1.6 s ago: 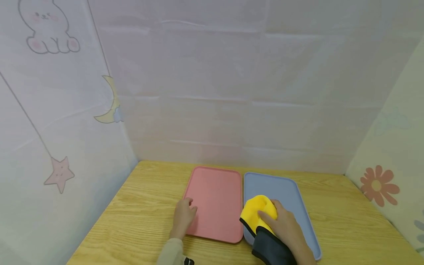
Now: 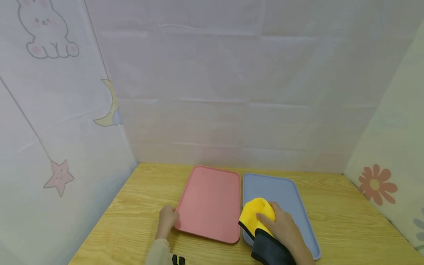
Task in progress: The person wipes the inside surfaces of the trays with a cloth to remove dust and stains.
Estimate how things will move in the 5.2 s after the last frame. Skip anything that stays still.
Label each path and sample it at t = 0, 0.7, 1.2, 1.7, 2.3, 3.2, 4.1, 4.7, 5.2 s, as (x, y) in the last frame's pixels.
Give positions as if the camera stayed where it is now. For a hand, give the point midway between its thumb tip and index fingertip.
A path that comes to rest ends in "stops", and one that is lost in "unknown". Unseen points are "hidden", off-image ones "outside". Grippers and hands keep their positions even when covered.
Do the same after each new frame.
pink tray: (211, 203) (208, 208) (200, 200) (216, 199) (245, 210) (264, 222) (265, 226) (261, 223) (252, 214)
yellow and dark gray cloth: (262, 228) (261, 230) (260, 229) (255, 222) (246, 209) (260, 200) (270, 195) (278, 199) (288, 203)
left hand: (179, 218) (183, 212) (179, 207) (195, 208) (224, 219) (238, 233) (239, 237) (234, 236) (227, 231)
right hand: (266, 210) (265, 212) (263, 212) (258, 202) (251, 183) (265, 177) (277, 169) (287, 173) (298, 179)

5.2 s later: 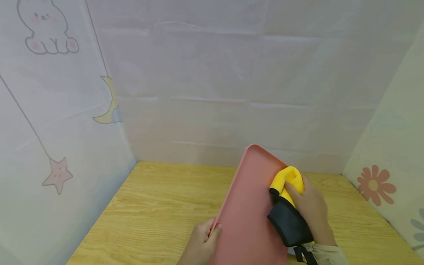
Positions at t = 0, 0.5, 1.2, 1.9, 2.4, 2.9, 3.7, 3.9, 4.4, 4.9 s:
pink tray: (252, 215) (249, 212) (256, 217) (263, 219) (262, 219) (254, 211) (246, 204) (246, 204) (247, 204) (250, 207)
yellow and dark gray cloth: (288, 204) (290, 206) (275, 203) (261, 201) (263, 201) (268, 204) (279, 209) (277, 210) (268, 208) (253, 207)
left hand: (227, 231) (225, 229) (232, 234) (239, 236) (236, 236) (232, 230) (225, 225) (225, 226) (228, 225) (230, 228)
right hand: (299, 180) (301, 183) (287, 178) (270, 177) (271, 176) (275, 179) (287, 185) (286, 185) (276, 183) (261, 181)

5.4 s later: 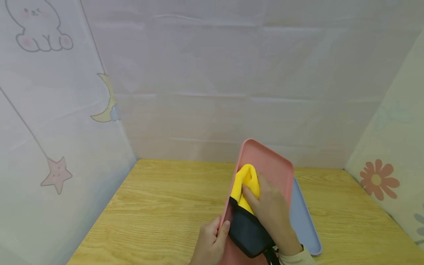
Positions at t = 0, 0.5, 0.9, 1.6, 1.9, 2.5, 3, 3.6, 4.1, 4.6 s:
pink tray: (255, 208) (255, 208) (252, 205) (244, 197) (243, 197) (243, 197) (242, 197) (241, 197) (242, 197) (237, 194)
yellow and dark gray cloth: (247, 208) (247, 209) (252, 212) (269, 215) (273, 216) (266, 218) (249, 220) (231, 224) (233, 225) (246, 223)
left hand: (233, 229) (232, 230) (228, 226) (221, 222) (221, 220) (223, 218) (222, 219) (222, 218) (222, 219) (217, 218)
right hand: (253, 185) (253, 184) (258, 185) (274, 190) (278, 191) (271, 192) (255, 193) (236, 197) (238, 197) (251, 197)

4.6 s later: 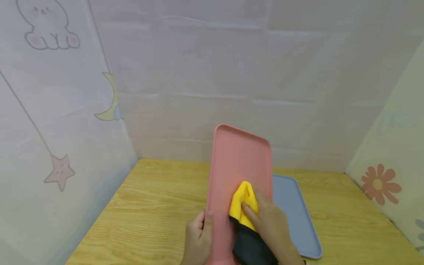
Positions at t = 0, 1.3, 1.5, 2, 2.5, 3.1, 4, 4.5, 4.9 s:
pink tray: (239, 194) (236, 191) (235, 191) (233, 190) (234, 190) (233, 189) (227, 188) stops
yellow and dark gray cloth: (247, 224) (256, 225) (251, 227) (234, 230) (221, 234) (218, 237) (226, 241) (247, 237) (260, 234)
left hand: (219, 218) (216, 214) (216, 213) (214, 211) (213, 212) (211, 213) (205, 212) (203, 208) (205, 205)
right hand: (253, 198) (262, 201) (256, 203) (241, 208) (223, 218) (219, 225) (230, 229) (251, 222) (262, 220)

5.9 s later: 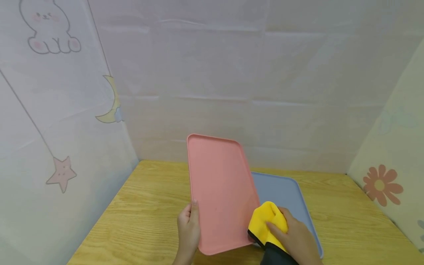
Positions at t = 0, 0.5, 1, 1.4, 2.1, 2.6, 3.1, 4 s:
pink tray: (223, 192) (224, 193) (232, 194) (239, 196) (244, 196) (247, 198) (249, 200) (258, 201)
yellow and dark gray cloth: (270, 233) (268, 235) (267, 236) (266, 236) (265, 236) (265, 236) stops
left hand: (204, 204) (206, 202) (214, 202) (221, 203) (228, 206) (231, 207) (234, 207) (241, 209)
right hand: (275, 216) (275, 218) (273, 220) (272, 220) (271, 220) (271, 220) (270, 221) (268, 222)

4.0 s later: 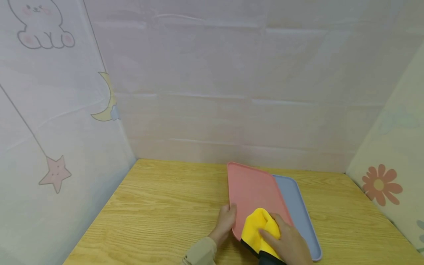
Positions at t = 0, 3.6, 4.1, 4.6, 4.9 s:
pink tray: (258, 202) hidden hidden (278, 206) (278, 205)

